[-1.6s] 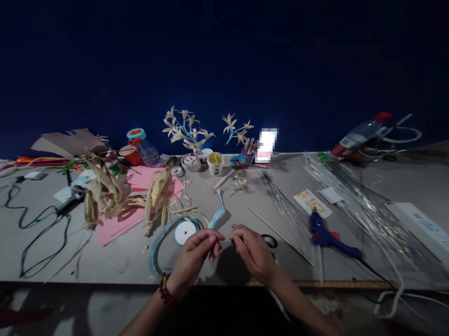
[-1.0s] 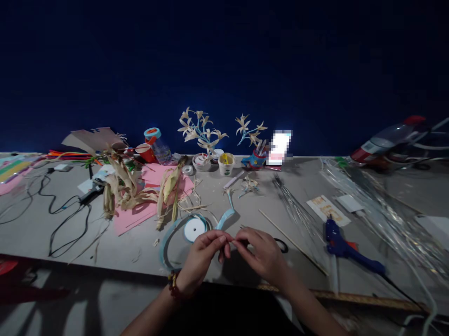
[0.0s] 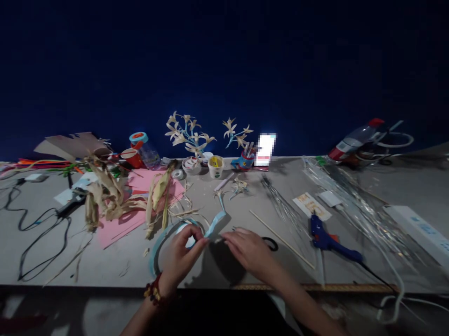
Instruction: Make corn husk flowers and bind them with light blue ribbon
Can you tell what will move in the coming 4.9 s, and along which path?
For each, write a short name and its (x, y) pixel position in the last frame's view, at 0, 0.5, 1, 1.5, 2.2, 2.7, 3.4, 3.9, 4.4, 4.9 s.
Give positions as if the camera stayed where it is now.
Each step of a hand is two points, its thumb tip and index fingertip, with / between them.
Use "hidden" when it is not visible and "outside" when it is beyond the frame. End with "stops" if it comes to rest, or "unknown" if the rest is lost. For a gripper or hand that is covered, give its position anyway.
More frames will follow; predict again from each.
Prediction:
long dried corn husk: (165, 213) (167, 205) (147, 192) (142, 216) (231, 216) (233, 217) (231, 218) (233, 226) (173, 235) (171, 214)
thin corn husk strip: hidden hidden hidden hidden hidden hidden hidden hidden (289, 219) (275, 254)
right hand: (229, 242)/(225, 245) (226, 249)/(233, 258) (225, 248)/(230, 256) (212, 242)/(208, 244) (231, 235)/(233, 241) (234, 236)/(235, 242) (235, 239)/(234, 244) (235, 244)/(235, 248) (289, 222)/(289, 225) (278, 243)/(279, 248)

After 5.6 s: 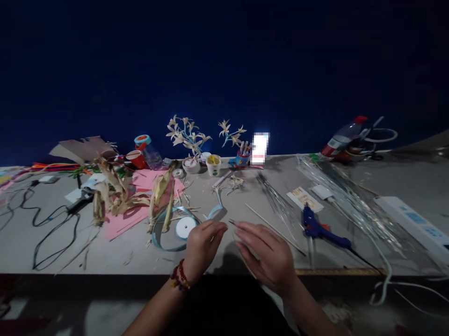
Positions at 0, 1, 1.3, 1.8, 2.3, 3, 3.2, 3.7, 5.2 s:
thin corn husk strip: (235, 237) (224, 232) (221, 229) (222, 237) (223, 240) (224, 242) (222, 241) (224, 240) (227, 242)
left hand: (223, 229)/(228, 230) (212, 229)/(217, 234) (219, 230)/(223, 230) (219, 238)/(219, 242) (220, 236)/(220, 238) (226, 241)/(221, 242) (224, 237)/(219, 239) (226, 241)/(224, 240) (225, 239)/(222, 242)
right hand: (243, 243)/(234, 238) (225, 235)/(226, 235) (227, 236)/(220, 236) (227, 242)/(220, 234) (229, 244)/(225, 245) (233, 240)/(225, 241) (234, 243)/(225, 243) (231, 241)/(225, 242) (231, 246)/(232, 242)

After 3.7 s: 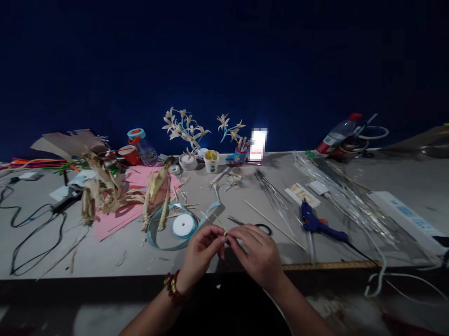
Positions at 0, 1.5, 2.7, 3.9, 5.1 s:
thin corn husk strip: (225, 235) (228, 237) (230, 237) (234, 245) (233, 242)
left hand: (228, 237)/(225, 236) (226, 235)/(222, 237) (222, 239)/(226, 232) (228, 245)/(232, 246) (222, 236)/(225, 237)
right hand: (233, 236)/(227, 238) (233, 241)/(234, 237) (237, 238)/(241, 243) (235, 241)/(239, 247) (234, 243)/(238, 248)

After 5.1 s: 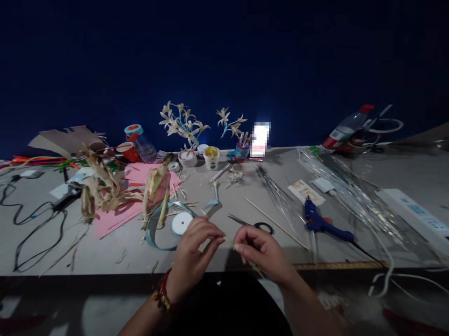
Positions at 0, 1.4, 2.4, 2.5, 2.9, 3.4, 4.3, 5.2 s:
thin corn husk strip: (232, 244) (223, 240) (222, 245) (222, 245) (224, 243) (225, 241) (223, 243) (228, 245)
left hand: (220, 237)/(224, 239) (220, 243)/(220, 243) (219, 244)/(219, 248) (219, 244)/(219, 248) (219, 244)/(222, 247) (220, 241)/(221, 242) (221, 239)/(220, 244) (228, 248)/(229, 238)
right hand: (233, 245)/(238, 249) (235, 245)/(225, 244) (235, 241)/(224, 242) (234, 242)/(223, 241) (231, 242)/(221, 240) (233, 241)/(227, 238) (231, 245)/(226, 247) (235, 244)/(233, 250)

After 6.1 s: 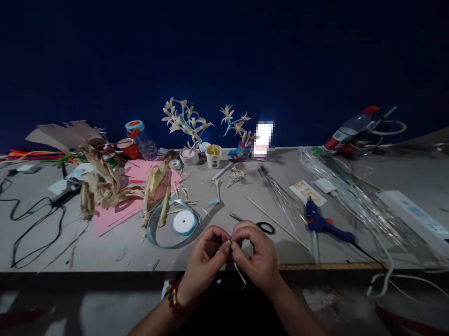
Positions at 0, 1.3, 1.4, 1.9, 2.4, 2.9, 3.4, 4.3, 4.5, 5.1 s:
left hand: (231, 244)/(228, 241) (225, 246)/(226, 238) (226, 247)/(228, 239) (224, 247)/(230, 247) (235, 255)/(237, 245) (224, 251)/(226, 245) (224, 246)/(223, 250) (231, 252)/(228, 249) (230, 250)/(226, 251) (230, 251)/(226, 254)
right hand: (236, 242)/(235, 245) (236, 245)/(231, 244) (235, 247)/(231, 247) (235, 247)/(239, 255) (238, 251)/(239, 255) (238, 250)/(239, 257) (240, 252)/(235, 246) (236, 252)/(234, 250) (234, 253)/(233, 250) (235, 256)/(228, 244)

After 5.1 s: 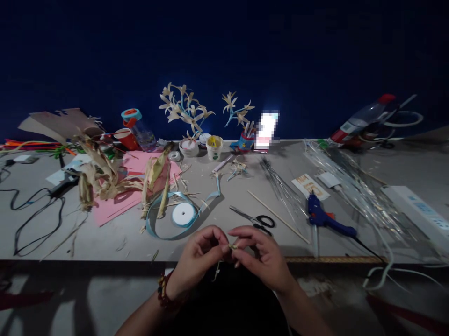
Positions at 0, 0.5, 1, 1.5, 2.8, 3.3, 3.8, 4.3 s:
left hand: (229, 246)/(225, 248) (228, 246)/(224, 247) (229, 246)/(227, 243) (234, 246)/(231, 242) (229, 246)/(234, 246) (225, 244)/(228, 245) (222, 239)/(225, 233) (223, 242)/(226, 242)
right hand: (234, 250)/(227, 238) (229, 252)/(225, 246) (231, 251)/(227, 245) (234, 249)/(226, 241) (243, 248)/(236, 236) (244, 247)/(238, 237) (245, 244)/(239, 234) (236, 243)/(233, 244)

